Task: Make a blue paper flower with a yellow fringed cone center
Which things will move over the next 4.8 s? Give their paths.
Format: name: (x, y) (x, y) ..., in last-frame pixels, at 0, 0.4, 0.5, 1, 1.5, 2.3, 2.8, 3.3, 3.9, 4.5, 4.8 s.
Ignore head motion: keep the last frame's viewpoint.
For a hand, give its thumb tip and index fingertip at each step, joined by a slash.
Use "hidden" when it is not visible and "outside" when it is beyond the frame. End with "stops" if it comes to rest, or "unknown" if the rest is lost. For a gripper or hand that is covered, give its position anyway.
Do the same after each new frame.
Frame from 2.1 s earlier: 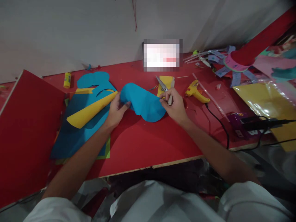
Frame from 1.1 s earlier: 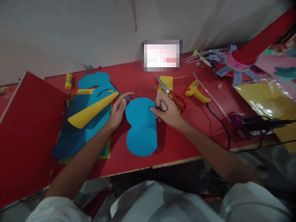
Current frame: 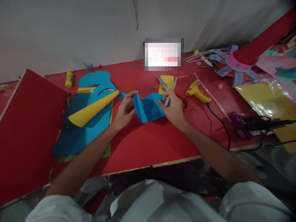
blue rounded paper cutout: (149, 108) (145, 105) (144, 101) (140, 102) (128, 93) (126, 92) (124, 90) (112, 37) (134, 47) (136, 49) (140, 51)
scissors with yellow and red handles: (166, 89) (166, 89) (166, 89) (166, 89) (166, 89) (167, 92) (155, 88) (160, 92) (169, 87) stops
small whitish pen-like tool: (170, 93) (165, 102) (165, 102) (163, 106) (155, 100) (146, 105) stops
left hand: (140, 109)/(139, 102) (142, 108)/(134, 106) (141, 106)/(134, 104) (141, 106)/(134, 112) (128, 99)/(127, 98) (126, 99)/(125, 100) (124, 95)/(120, 105) (115, 46)/(112, 62) (139, 58)/(131, 72) (139, 62)/(126, 76) (144, 62)/(130, 77)
right hand: (159, 102)/(165, 101) (154, 102)/(160, 104) (153, 103)/(161, 104) (152, 106)/(160, 107) (158, 109)/(149, 102) (170, 100)/(173, 91) (160, 99)/(166, 96) (153, 111)/(158, 111) (164, 102)/(156, 110) (159, 105)/(161, 108) (159, 105)/(162, 107)

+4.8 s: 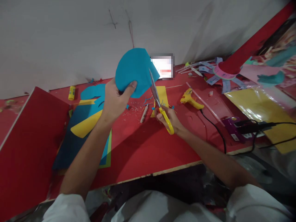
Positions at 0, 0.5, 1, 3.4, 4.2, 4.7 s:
blue rounded paper cutout: (136, 72) (136, 72) (135, 74) (132, 87) (136, 90) (140, 92)
left hand: (140, 81)/(128, 92) (139, 82)/(130, 88) (138, 83)/(128, 87) (136, 83)/(131, 80) (140, 86)/(132, 85) (144, 89)/(136, 90)

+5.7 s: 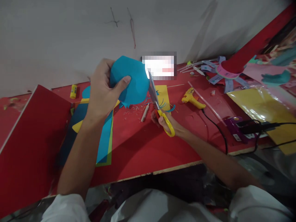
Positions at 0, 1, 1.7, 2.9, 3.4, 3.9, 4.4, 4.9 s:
blue rounded paper cutout: (130, 80) (126, 86) (128, 85) (135, 88) (132, 87) (139, 92) (147, 94) (153, 97)
scissors with yellow and red handles: hidden (155, 111) (156, 109) (159, 107) (157, 109) (161, 106) (164, 107) (168, 108)
left hand: (133, 84)/(122, 68) (130, 78)/(129, 61) (131, 77)/(130, 60) (138, 78)/(133, 67) (136, 76)/(132, 64) (140, 79)/(137, 71) (146, 84)/(140, 81) (151, 88)/(146, 87)

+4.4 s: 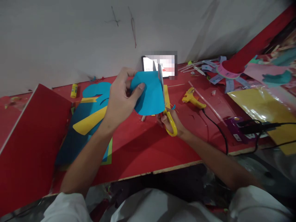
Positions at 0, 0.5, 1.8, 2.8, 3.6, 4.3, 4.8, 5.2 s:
blue rounded paper cutout: (148, 93) (154, 96) (128, 87) (150, 113) (139, 67) (137, 61) (139, 62) (139, 63)
scissors with yellow and red handles: (165, 106) (168, 108) (160, 105) (176, 99) (168, 100) (160, 104) stops
left hand: (147, 83)/(141, 80) (152, 87)/(147, 86) (132, 74)/(125, 62) (156, 102)/(161, 95) (141, 83)/(132, 72) (141, 82)/(126, 72) (142, 81)/(130, 71) (145, 81)/(133, 70)
right hand: (162, 117)/(159, 118) (159, 113)/(162, 117) (154, 116)/(159, 118) (156, 112)/(165, 110) (165, 107)/(158, 112) (156, 116)/(160, 118) stops

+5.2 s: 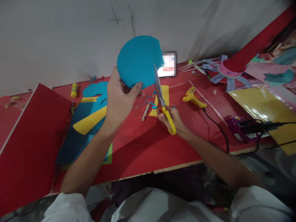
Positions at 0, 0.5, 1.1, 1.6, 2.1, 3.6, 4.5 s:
blue rounded paper cutout: (139, 62) (140, 63) (138, 66) (131, 77) (135, 77) (142, 82) (152, 87)
scissors with yellow and red handles: (162, 103) (164, 103) (162, 104) (158, 107) (160, 105) (164, 106) (167, 106)
left hand: (145, 80)/(133, 69) (148, 82)/(135, 69) (136, 69)/(125, 67) (135, 87)/(124, 71) (141, 86)/(131, 72) (146, 95)/(139, 70) (155, 93)/(147, 76)
right hand: (156, 114)/(160, 117) (158, 115)/(161, 117) (156, 117)/(161, 119) (155, 119)/(161, 121) (156, 118)/(159, 120) (160, 118)/(159, 119) (162, 116)/(159, 119)

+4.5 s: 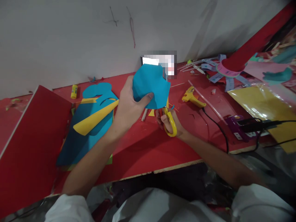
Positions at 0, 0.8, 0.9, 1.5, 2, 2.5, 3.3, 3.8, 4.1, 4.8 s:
blue rounded paper cutout: (151, 87) (150, 92) (151, 92) (147, 89) (139, 88) (133, 88) (122, 83) (121, 84) (123, 83) (128, 82)
scissors with yellow and red handles: (166, 106) (164, 108) (164, 108) (165, 107) (159, 106) (160, 105) (154, 111) (153, 112) (154, 111) (157, 109)
left hand: (154, 93)/(146, 76) (149, 86)/(139, 70) (150, 87)/(140, 71) (146, 84)/(141, 71) (141, 83)/(130, 61) (138, 79)/(130, 62) (130, 83)/(114, 47) (132, 81)/(113, 46) (130, 78)/(116, 49) (131, 78)/(121, 58)
right hand: (161, 116)/(159, 119) (159, 117)/(159, 121) (159, 117)/(159, 121) (162, 112)/(161, 119) (161, 116)/(155, 123) (162, 114)/(156, 121) (155, 123)/(159, 124) (153, 125)/(159, 125) (154, 124)/(160, 123) (157, 121)/(160, 122)

